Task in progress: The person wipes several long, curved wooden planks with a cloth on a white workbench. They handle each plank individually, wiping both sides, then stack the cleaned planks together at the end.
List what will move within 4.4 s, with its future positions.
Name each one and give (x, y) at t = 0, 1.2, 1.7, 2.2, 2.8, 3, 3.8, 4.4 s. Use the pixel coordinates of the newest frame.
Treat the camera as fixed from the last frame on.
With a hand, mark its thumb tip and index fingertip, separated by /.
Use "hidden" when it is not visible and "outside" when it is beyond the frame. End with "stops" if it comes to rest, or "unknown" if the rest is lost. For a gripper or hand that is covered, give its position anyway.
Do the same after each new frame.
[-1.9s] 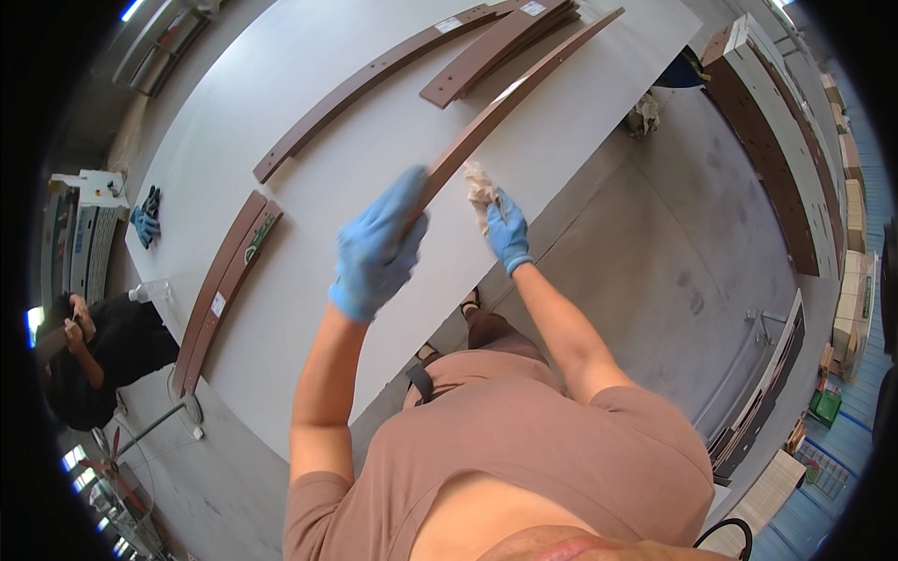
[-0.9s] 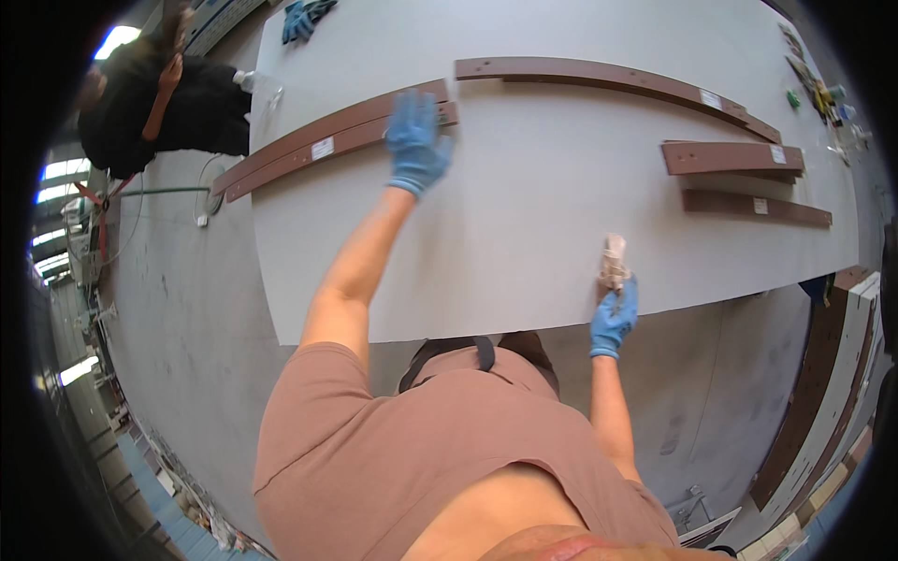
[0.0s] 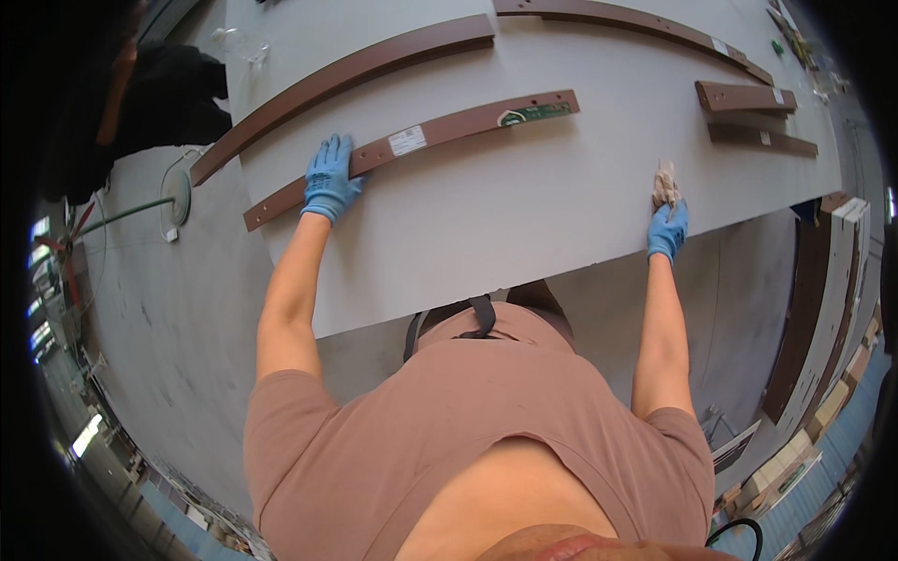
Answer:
crumpled beige cloth: (665, 188) (618, 195) (719, 207) (584, 197) (625, 110) (489, 161) (464, 188) (639, 134)
curved brown plank with green sticker: (400, 143) (565, 231) (585, 226) (588, 122) (475, 192) (483, 192) (499, 190) (498, 186)
left hand: (363, 175)/(347, 134) (516, 258)/(508, 228) (537, 258)/(527, 225) (585, 139)/(566, 129) (327, 173)/(355, 155) (350, 187)/(374, 170) (377, 197)/(394, 182) (347, 199)/(385, 184)
right hand: (669, 203)/(678, 196) (634, 215)/(638, 197) (711, 205)/(711, 198) (570, 249)/(585, 195) (617, 123)/(614, 122) (515, 187)/(518, 174) (500, 208)/(499, 186) (638, 152)/(648, 141)

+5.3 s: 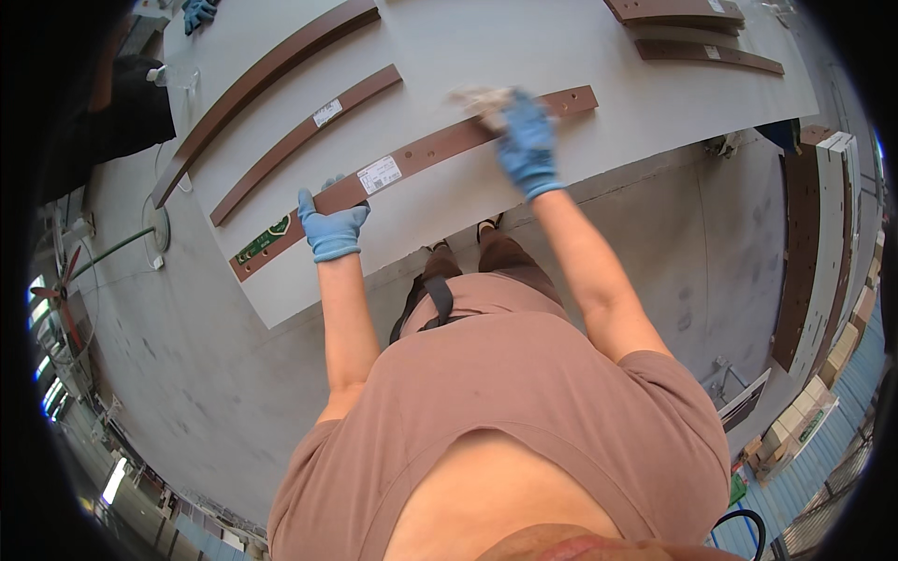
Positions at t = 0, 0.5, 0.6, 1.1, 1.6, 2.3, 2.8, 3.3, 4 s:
crumpled beige cloth: (485, 107) (516, 115) (513, 110) (493, 143) (497, 116) (281, 187) (174, 229) outside (532, 101)
curved brown plank with green sticker: (418, 156) (390, 145) (381, 146) (370, 182) (380, 170) (313, 195) (293, 208) (301, 178) (527, 38)
left hand: (300, 190)/(323, 183) (268, 185)/(277, 148) (249, 187)/(264, 133) (193, 258)/(214, 177) (222, 227)/(232, 173) (210, 265)/(240, 163) (214, 240)/(227, 168) (151, 308)/(159, 202) unknown
right hand: (508, 131)/(496, 106) (529, 122)/(532, 103) (524, 131)/(530, 111) (503, 163)/(509, 137) (512, 140)/(514, 118) (299, 262)/(267, 229) (180, 289)/(167, 270) (429, 8)/outside (621, 82)/(588, 82)

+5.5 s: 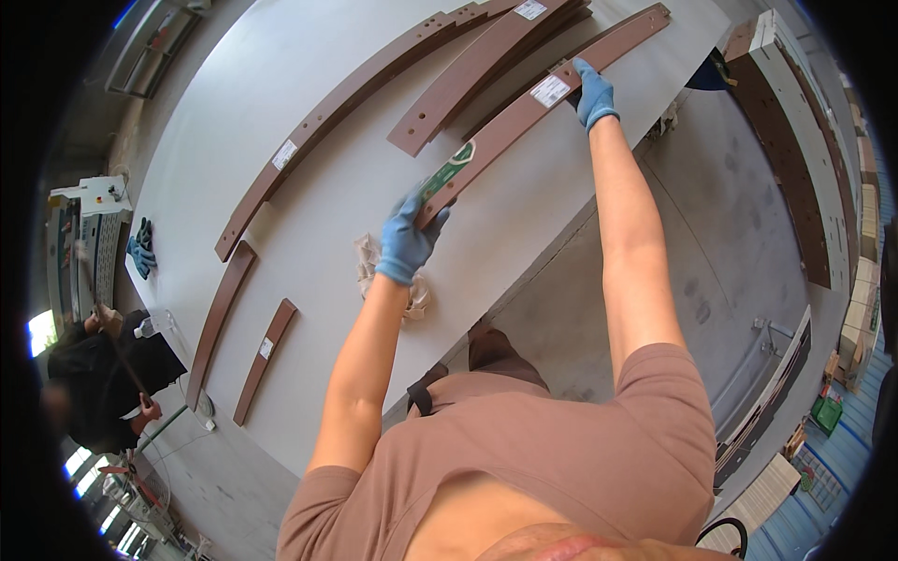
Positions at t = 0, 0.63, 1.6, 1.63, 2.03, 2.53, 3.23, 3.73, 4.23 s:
curved brown plank with green sticker: (540, 101) (562, 79) (566, 79) (567, 79) (574, 88) (586, 113) (641, 282) (708, 279) (753, 241)
bundle of long curved brown planks: (330, 109) (330, 109) (330, 109) (330, 109) (348, 99) (360, 87) outside (753, 116) (787, 131)
left hand: (415, 193)/(426, 181) (471, 154)/(459, 144) (370, 183)/(364, 174) (352, 178)/(338, 164) (346, 125)/(323, 81) (355, 107)/(345, 81) (459, 26)/outside (750, 130)/(757, 94) (789, 128)/(795, 114)
right hand: (573, 59)/(571, 62) (560, 102)/(567, 97) (579, 86)/(553, 63) (577, 86)/(551, 65) (576, 90)/(561, 78) (588, 115)/(574, 104) (651, 305)/(649, 288) (712, 291)/(699, 286) (758, 249)/(748, 252)

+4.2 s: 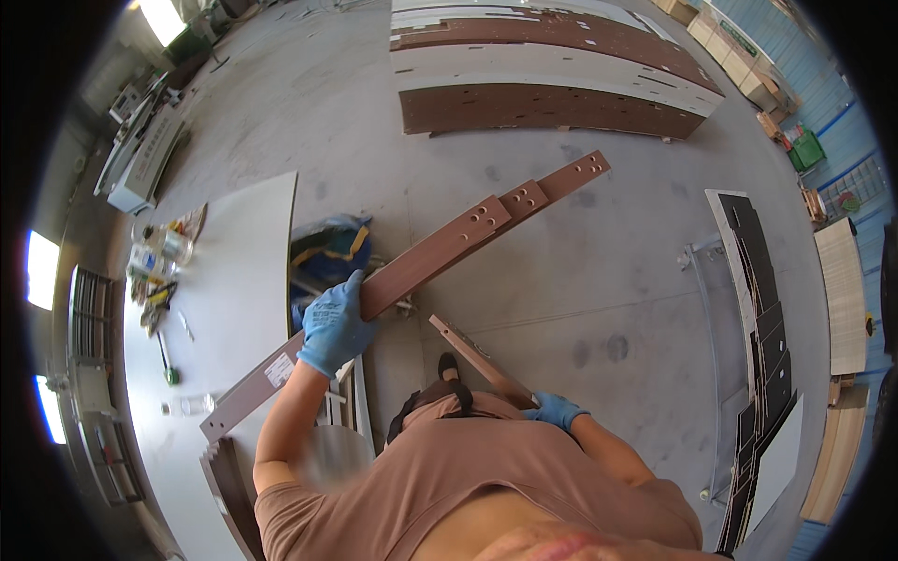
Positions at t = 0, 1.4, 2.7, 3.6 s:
curved brown plank with white label: hidden (645, 59) (604, 31) (590, 15)
curved brown plank with green sticker: (519, 396) (641, 63) (599, 37) (499, 11)
bundle of long curved brown planks: (393, 283) (548, 41) (554, 67) (554, 67)
left hand: (371, 314)/(359, 271) (553, 36)/(551, 33) (577, 28)/(569, 16) (478, 13)/(477, 5)
right hand: (522, 415)/(531, 398) (640, 70)/(641, 55) (601, 41)/(594, 32) (528, 18)/(527, 12)

